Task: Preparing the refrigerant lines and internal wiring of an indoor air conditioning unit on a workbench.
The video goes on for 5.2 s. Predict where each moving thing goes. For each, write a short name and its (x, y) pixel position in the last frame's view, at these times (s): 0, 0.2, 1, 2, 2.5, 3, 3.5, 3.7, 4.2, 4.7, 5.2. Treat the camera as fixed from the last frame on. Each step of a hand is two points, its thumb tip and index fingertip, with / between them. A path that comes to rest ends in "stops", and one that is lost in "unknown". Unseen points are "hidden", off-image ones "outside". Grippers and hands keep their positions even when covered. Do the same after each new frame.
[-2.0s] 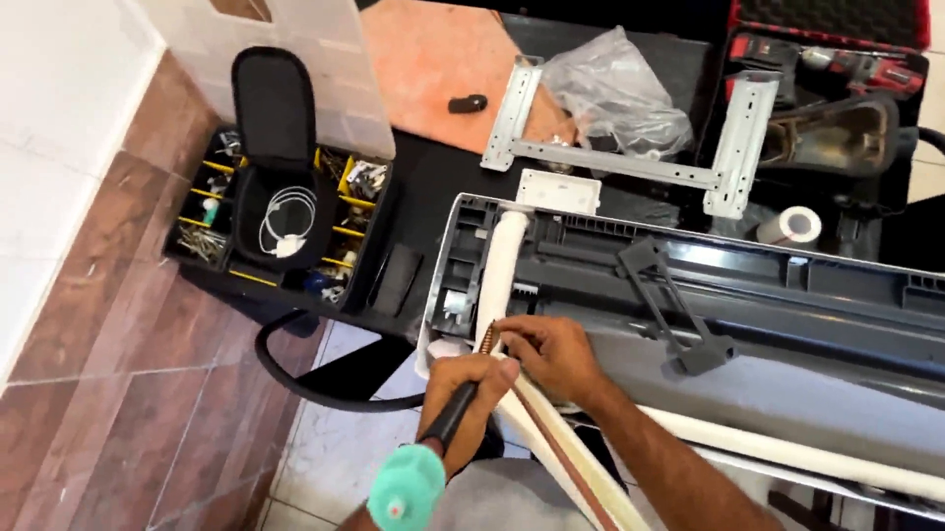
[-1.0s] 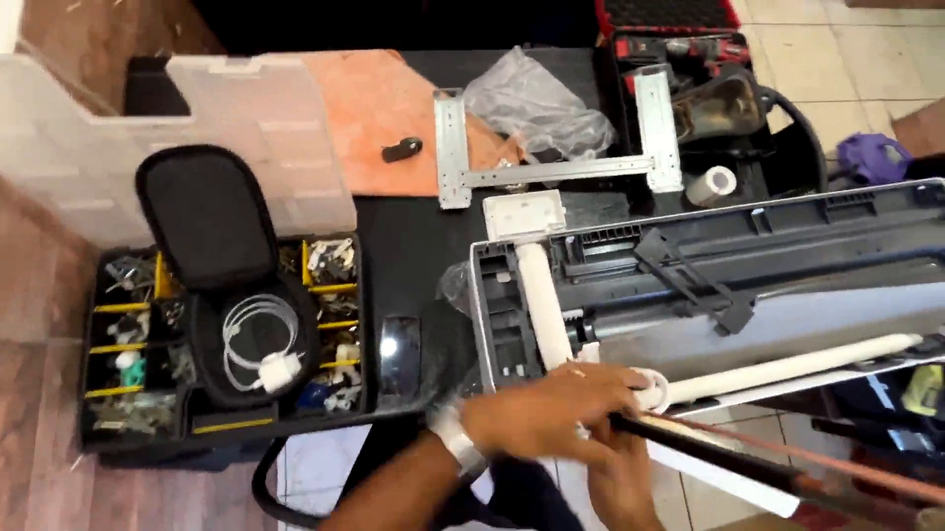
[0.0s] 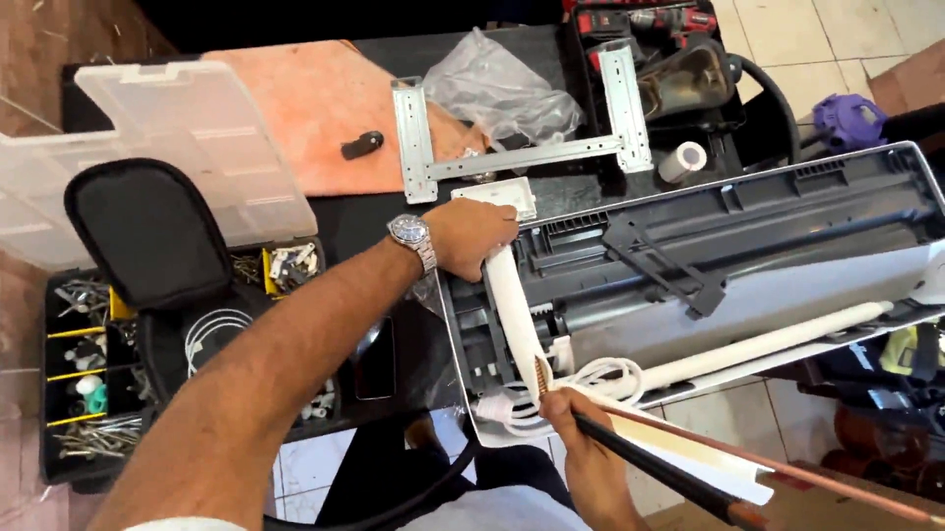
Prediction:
copper refrigerant pipes with black bending spring: (664, 473) (667, 473) (669, 462) (677, 459) (672, 457) (672, 454) (674, 456) (666, 458) (681, 467) (692, 467) (693, 484)
white foam pipe insulation sleeve: (520, 339) (520, 336) (507, 312) (512, 337) (506, 337) (510, 338) (511, 336) (512, 336) (509, 321) (513, 313) (512, 312)
left hand: (478, 272)/(496, 247) (480, 271)/(492, 246) (531, 384)/(532, 372) (521, 386)/(525, 379) (546, 396)/(518, 386) (542, 399)/(517, 380) (538, 401)/(518, 379) (540, 390)/(521, 376) (538, 378)/(529, 387) (559, 372)/(540, 375) (540, 367)/(531, 374)
right hand: (556, 392)/(541, 423) (557, 392)/(543, 423) (551, 392)/(535, 420) (546, 398)/(535, 423) (545, 398)/(538, 428) (543, 398)/(530, 428) (546, 406)/(559, 437) (537, 412)/(564, 438) (542, 415)/(559, 443) (575, 393)/(575, 441) (577, 401)/(573, 448)

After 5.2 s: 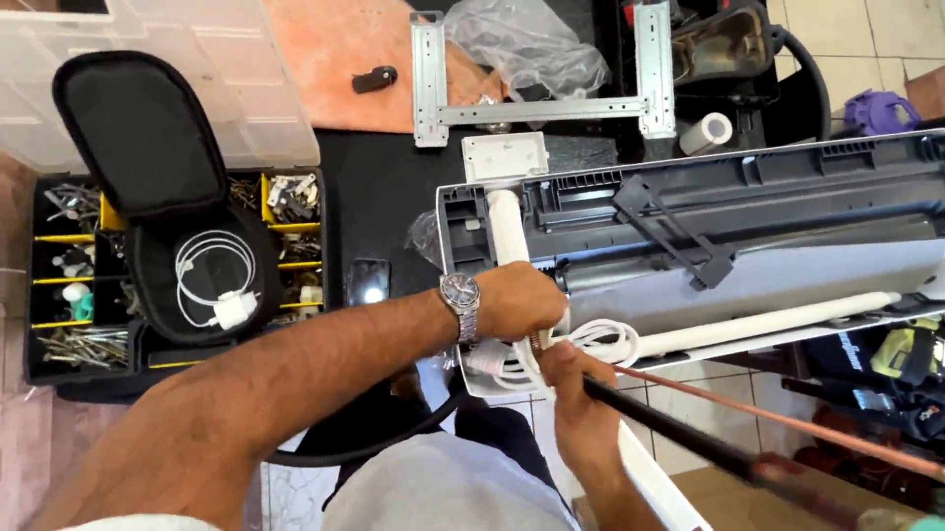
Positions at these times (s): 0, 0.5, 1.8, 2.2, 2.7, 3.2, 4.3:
copper refrigerant pipes with black bending spring: (679, 432) (700, 435) (725, 456) (735, 422) (726, 431) (683, 469) (580, 399)
white foam pipe insulation sleeve: (512, 257) (508, 255) (529, 349) (528, 353) (529, 363) (522, 363) (505, 268)
left hand: (534, 315)/(525, 321) (540, 317)/(525, 320) (542, 298)/(535, 302) (545, 307)/(538, 316) (547, 330)/(538, 332) (544, 336)/(532, 339) (546, 327)/(533, 336)
right hand: (571, 342)/(561, 390) (569, 347)/(575, 394) (585, 360)/(602, 407) (585, 341)/(596, 394) (572, 346)/(582, 393) (562, 367)/(561, 412) (492, 214)/(488, 207)

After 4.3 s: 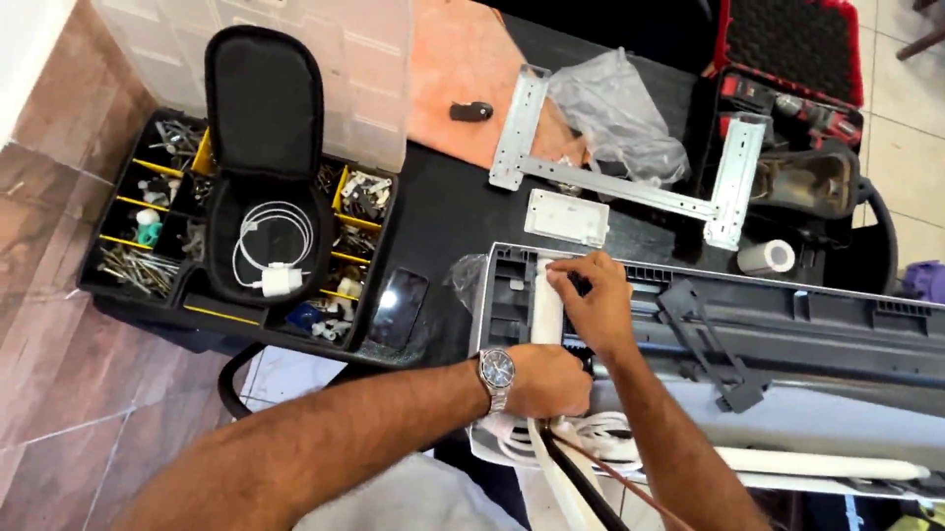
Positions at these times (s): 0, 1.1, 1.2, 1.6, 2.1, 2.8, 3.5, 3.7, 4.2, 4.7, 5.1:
white foam pipe insulation sleeve: (546, 332) (548, 338) (550, 335) (547, 326) (545, 327) (547, 330) (546, 341) (547, 331) (547, 313) (546, 311) (545, 326)
left hand: (569, 402)/(554, 407) (578, 414)/(558, 408) (586, 416)/(563, 406) (577, 390)/(558, 395) (564, 386)/(557, 394) (566, 386)/(559, 394) (572, 402)/(560, 412) (571, 392)/(556, 404) (574, 375)/(560, 383) (565, 372)/(553, 380) (569, 387)/(557, 395)
right hand: (551, 277)/(549, 269) (555, 286)/(553, 273) (558, 282)/(555, 268) (554, 287)/(559, 280) (560, 272)/(558, 278) (564, 272)/(560, 283) (562, 277)/(559, 289) (571, 265)/(561, 282) (565, 263)/(558, 270) (565, 263)/(558, 275) (564, 264)/(559, 281)

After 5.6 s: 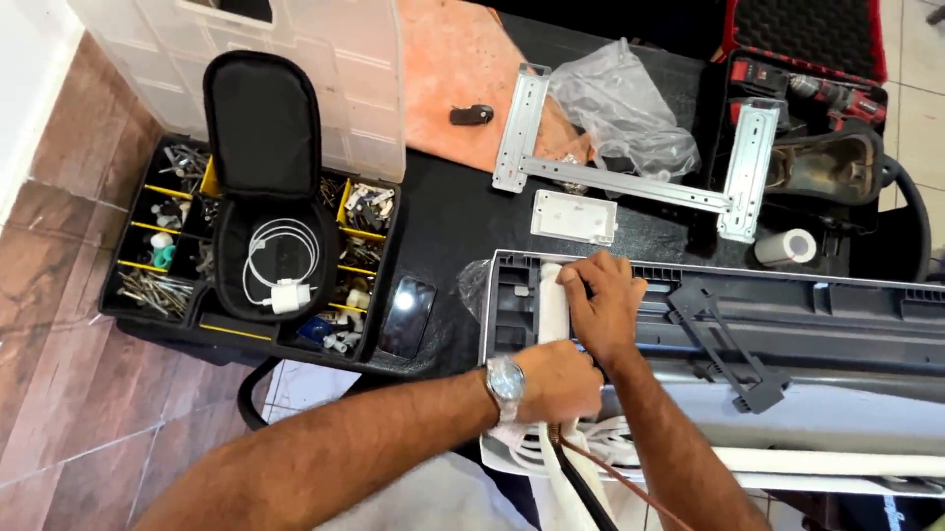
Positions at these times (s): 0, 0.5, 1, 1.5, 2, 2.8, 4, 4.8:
copper refrigerant pipes with black bending spring: (585, 490) outside outside outside outside outside outside outside
white foam pipe insulation sleeve: (552, 330) (557, 325) (551, 325) (550, 336) (547, 355) (544, 378) stops
left hand: (573, 393)/(563, 405) (567, 390)/(559, 395) (560, 394)/(548, 395) (568, 417)/(557, 405) (558, 446)/(537, 442) (575, 494)/(571, 479) outside outside
right hand: (569, 270)/(559, 286) outside/(583, 498) (563, 479)/(566, 471) (578, 499)/(590, 492) (577, 495)/(587, 487) outside outside outside

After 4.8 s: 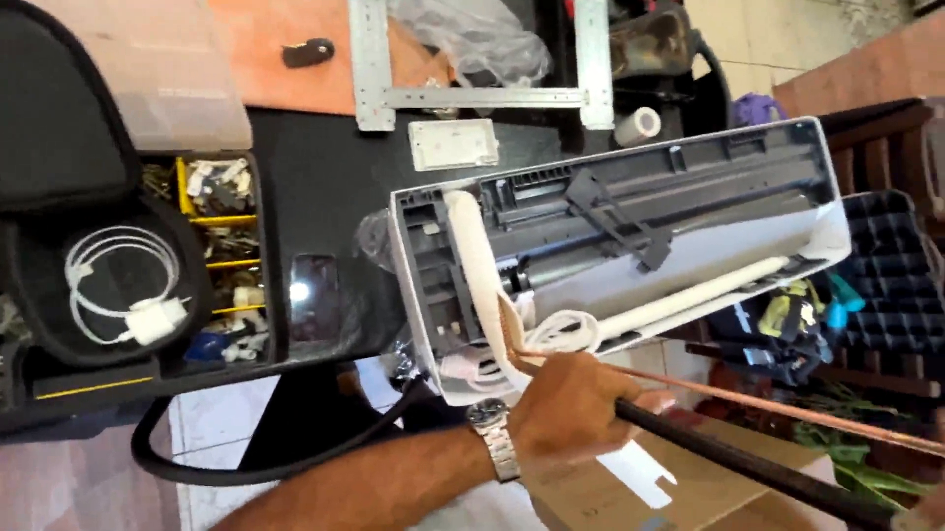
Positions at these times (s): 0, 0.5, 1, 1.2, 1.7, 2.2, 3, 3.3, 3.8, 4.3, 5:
copper refrigerant pipes with black bending spring: (723, 454) (765, 470) (712, 441) (708, 446) (708, 440) (700, 455) (704, 459) (697, 461) (690, 457) (689, 445) (682, 456)
white foam pipe insulation sleeve: (489, 307) (489, 307) (489, 307) (489, 307) (495, 266) (485, 280) (480, 269) stops
left hand: (669, 399)/(656, 416) (742, 446)/(676, 459) (669, 406)/(618, 436) (679, 396)/(618, 440) (575, 322)/(555, 333) (519, 337)/(497, 344) (520, 337)/(502, 340) (513, 341)/(500, 340) (516, 337)/(506, 336) (516, 339)/(495, 352) (524, 333)/(513, 335)
right hand: (940, 444)/(939, 451) (922, 512)/(837, 449) (654, 402)/(645, 389) (633, 389)/(634, 390) (587, 347)/(589, 397) (590, 355)/(586, 405) (588, 363)/(584, 409) (587, 364)/(582, 409) (578, 360)/(576, 403) stops

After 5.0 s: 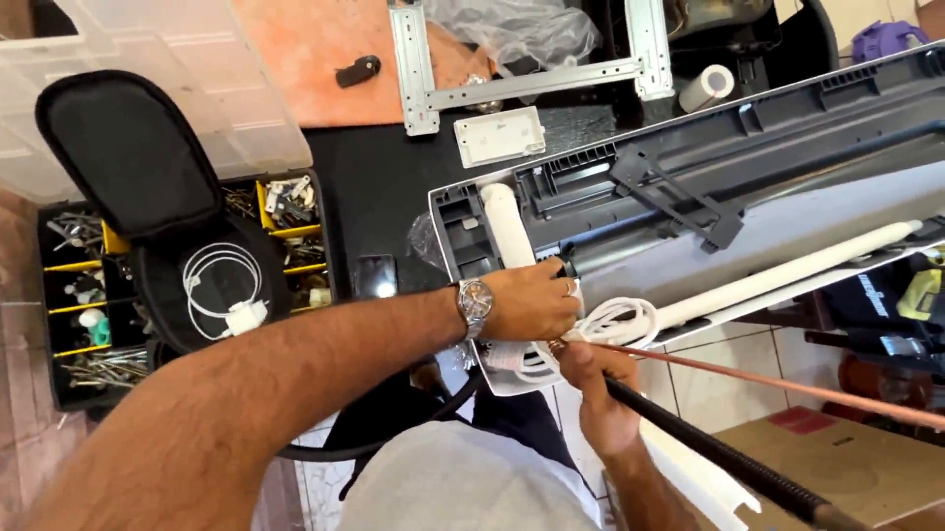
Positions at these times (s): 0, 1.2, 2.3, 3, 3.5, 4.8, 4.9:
white foam pipe insulation sleeve: (515, 258) (515, 255) (513, 268) (538, 339) stops
left hand: (557, 319)/(545, 321) (549, 325)/(534, 329) (548, 331)/(540, 335) (530, 280)/(526, 287) (548, 312)/(525, 314) (538, 303)/(527, 298) (532, 294)/(522, 291)
right hand: (583, 346)/(588, 389) (587, 347)/(592, 392) (584, 336)/(581, 385) (581, 340)/(591, 381) (585, 336)/(569, 387) (591, 350)/(600, 398) (589, 349)/(598, 397)

